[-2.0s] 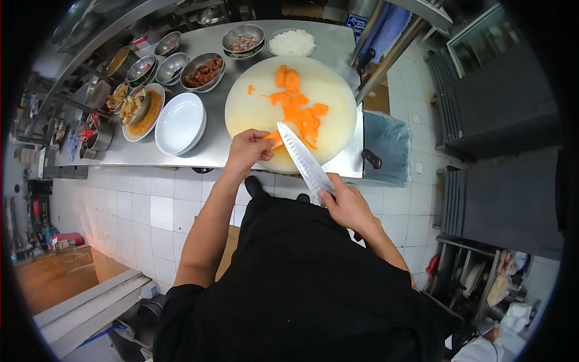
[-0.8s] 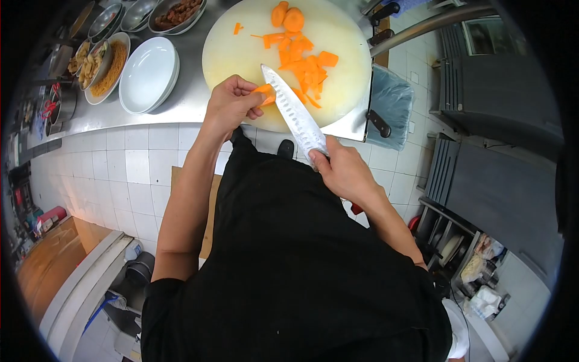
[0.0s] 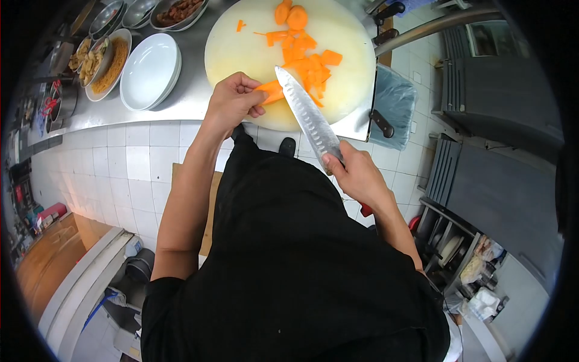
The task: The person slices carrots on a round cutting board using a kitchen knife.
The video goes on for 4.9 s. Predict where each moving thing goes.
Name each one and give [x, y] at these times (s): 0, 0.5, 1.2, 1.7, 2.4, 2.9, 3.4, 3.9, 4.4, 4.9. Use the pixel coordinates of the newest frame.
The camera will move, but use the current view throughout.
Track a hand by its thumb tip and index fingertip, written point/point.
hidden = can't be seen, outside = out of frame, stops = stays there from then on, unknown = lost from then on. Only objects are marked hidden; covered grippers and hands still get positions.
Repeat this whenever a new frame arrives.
red-handled kitchen knife: [317, 127] [308, 126] [315, 130] [317, 127] [309, 122] [332, 120] [307, 142] [304, 137] [296, 130] [305, 134]
carved carrot piece: [271, 91] [268, 92] [269, 92] [271, 91] [271, 91] [264, 100] [255, 93] stops
left hand: [266, 90]/[260, 86] [267, 90]/[260, 86] [266, 91]/[260, 87] [266, 91]/[260, 88] [267, 91]/[261, 88] [267, 95]/[275, 75] [254, 86]/[246, 90] stops
right hand: [326, 154]/[340, 159] [315, 147]/[326, 154] [328, 159]/[345, 161] [328, 155]/[343, 157] [319, 144]/[334, 151] [338, 149]/[348, 162] [319, 168]/[332, 171] [320, 167]/[335, 169] [307, 160]/[324, 164] [319, 163]/[336, 169]

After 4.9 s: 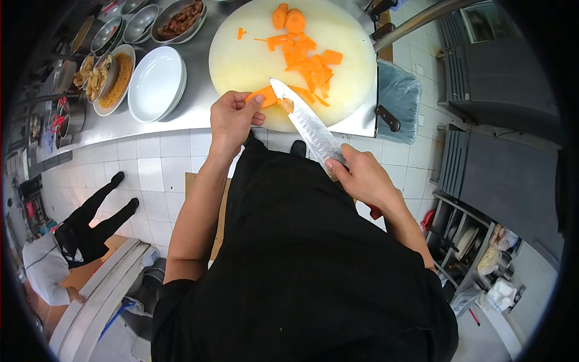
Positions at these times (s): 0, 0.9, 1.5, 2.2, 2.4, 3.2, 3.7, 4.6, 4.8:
red-handled kitchen knife: [314, 134] [319, 125] [312, 135] [310, 132] [317, 134] [308, 129] [314, 133] [330, 115] [328, 118]
left hand: [261, 93]/[255, 96] [261, 92]/[254, 95] [262, 92]/[256, 96] [262, 93]/[255, 97] [262, 93]/[255, 97] [262, 93]/[256, 97] [263, 92]/[256, 97] [261, 101]/[253, 101] [262, 104]/[266, 80]
right hand: [329, 161]/[346, 166] [325, 152]/[334, 160] [327, 163]/[344, 163] [324, 160]/[342, 161] [332, 163]/[349, 165] [322, 154]/[336, 158] [328, 160]/[344, 162] [343, 146]/[359, 148] [343, 146]/[357, 149]

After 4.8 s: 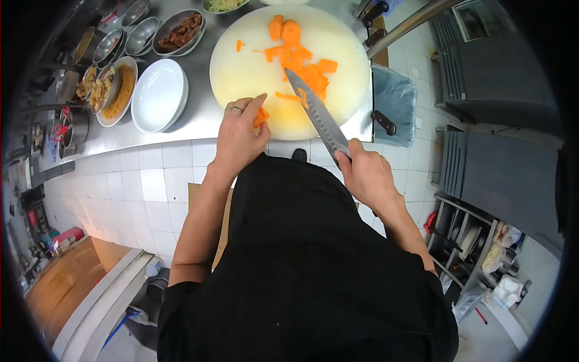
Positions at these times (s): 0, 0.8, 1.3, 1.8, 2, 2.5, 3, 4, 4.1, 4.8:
red-handled kitchen knife: [325, 125] [310, 119] [314, 118] [332, 105] [312, 139] [332, 111] [322, 127] [320, 146] [318, 145] [317, 150]
carved carrot piece: [260, 116] [247, 84] [252, 77] [251, 76] [249, 76] [257, 84] [257, 105] [269, 116] stops
left hand: [261, 113]/[264, 91] [251, 90]/[234, 66] [203, 64]/[248, 61] [205, 61]/[244, 56] [202, 63]/[241, 56] [254, 82]/[249, 66] [264, 95]/[243, 102] [273, 121]/[269, 103] stops
right hand: [340, 151]/[354, 154] [328, 143]/[337, 144] [337, 145]/[344, 146] [348, 142]/[357, 143] [333, 162]/[340, 157] [346, 140]/[351, 141] [338, 158]/[340, 154] [352, 177]/[351, 168] [353, 178]/[351, 170] [349, 181]/[347, 169]

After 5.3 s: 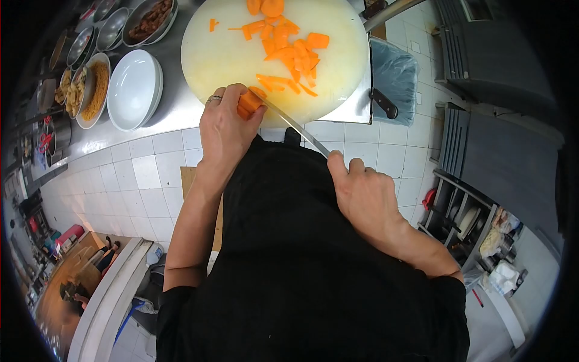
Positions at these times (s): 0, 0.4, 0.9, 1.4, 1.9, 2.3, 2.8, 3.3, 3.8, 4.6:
red-handled kitchen knife: [308, 137] [305, 134] [300, 129] [305, 133] [306, 135] [304, 132] [299, 123] [308, 129] [301, 121] [342, 103]
blue wrapped candy bar: hidden hidden hidden hidden hidden hidden [128, 168] [128, 168] [128, 168] [193, 76]
left hand: [258, 107]/[243, 90] [258, 109]/[244, 90] [258, 110]/[242, 92] [261, 109]/[242, 93] [260, 107]/[240, 94] [260, 105]/[240, 96] [260, 107]/[237, 95] [259, 108]/[239, 95] [260, 109]/[240, 95] [195, 84]/[183, 80]
right hand: [346, 170]/[342, 158] [338, 165]/[338, 159] [336, 160]/[335, 154] [340, 166]/[337, 152] [337, 164]/[335, 149] [339, 157]/[333, 141] [337, 156]/[334, 142] [343, 159]/[345, 150] [332, 145]/[335, 137] [359, 139]/[363, 142]

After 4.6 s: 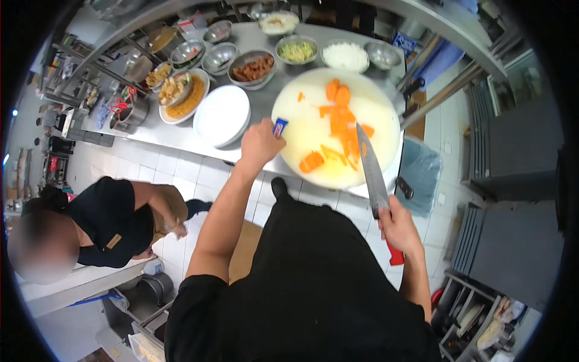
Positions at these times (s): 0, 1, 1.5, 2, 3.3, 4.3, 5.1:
red-handled kitchen knife: [374, 178] [360, 193] [349, 194] [352, 193] [349, 202] [351, 200] [334, 206]
carved carrot piece: [311, 162] [311, 162] [299, 147] [306, 143] [300, 140] [310, 157] [286, 169]
left hand: [278, 134]/[270, 128] [317, 153]/[312, 124] [301, 152]/[303, 140] [305, 149]/[309, 130] [299, 134]/[305, 132] [307, 167]/[316, 152] [292, 175]/[290, 163]
right hand: [380, 206]/[383, 210] [369, 219]/[373, 217] [362, 218]/[365, 211] [362, 217]/[367, 212] [362, 228]/[367, 224] [358, 224]/[364, 195] [346, 228]/[345, 197]

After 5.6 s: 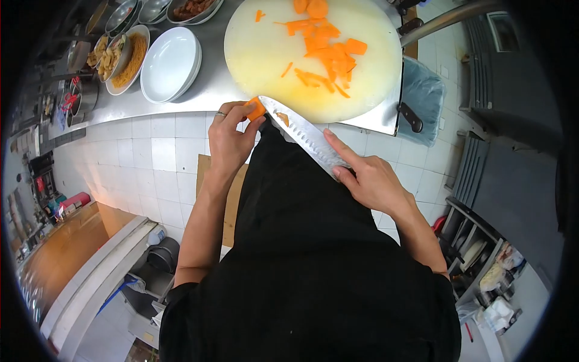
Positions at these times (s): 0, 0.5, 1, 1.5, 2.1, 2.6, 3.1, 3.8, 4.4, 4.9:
red-handled kitchen knife: [315, 144] [310, 139] [316, 137] [314, 139] [303, 136] [330, 126] [335, 126] [348, 134] [387, 133] [309, 133]
carved carrot piece: [255, 109] [256, 109] [258, 107] [257, 107] [256, 108] [233, 77] [256, 33] hidden hidden hidden
left hand: [262, 116]/[254, 104] [259, 115]/[253, 102] [259, 115]/[253, 102] [260, 116]/[253, 102] [258, 115]/[253, 102] [230, 84]/[231, 60] [232, 41]/[235, 8] unknown
right hand: [338, 170]/[327, 131] [334, 165]/[323, 126] [337, 166]/[328, 126] [337, 165]/[327, 126] [326, 161]/[315, 122] [348, 159]/[346, 118] [356, 156]/[353, 116] [363, 169]/[367, 127] [393, 175]/[401, 142] [332, 155]/[328, 120]

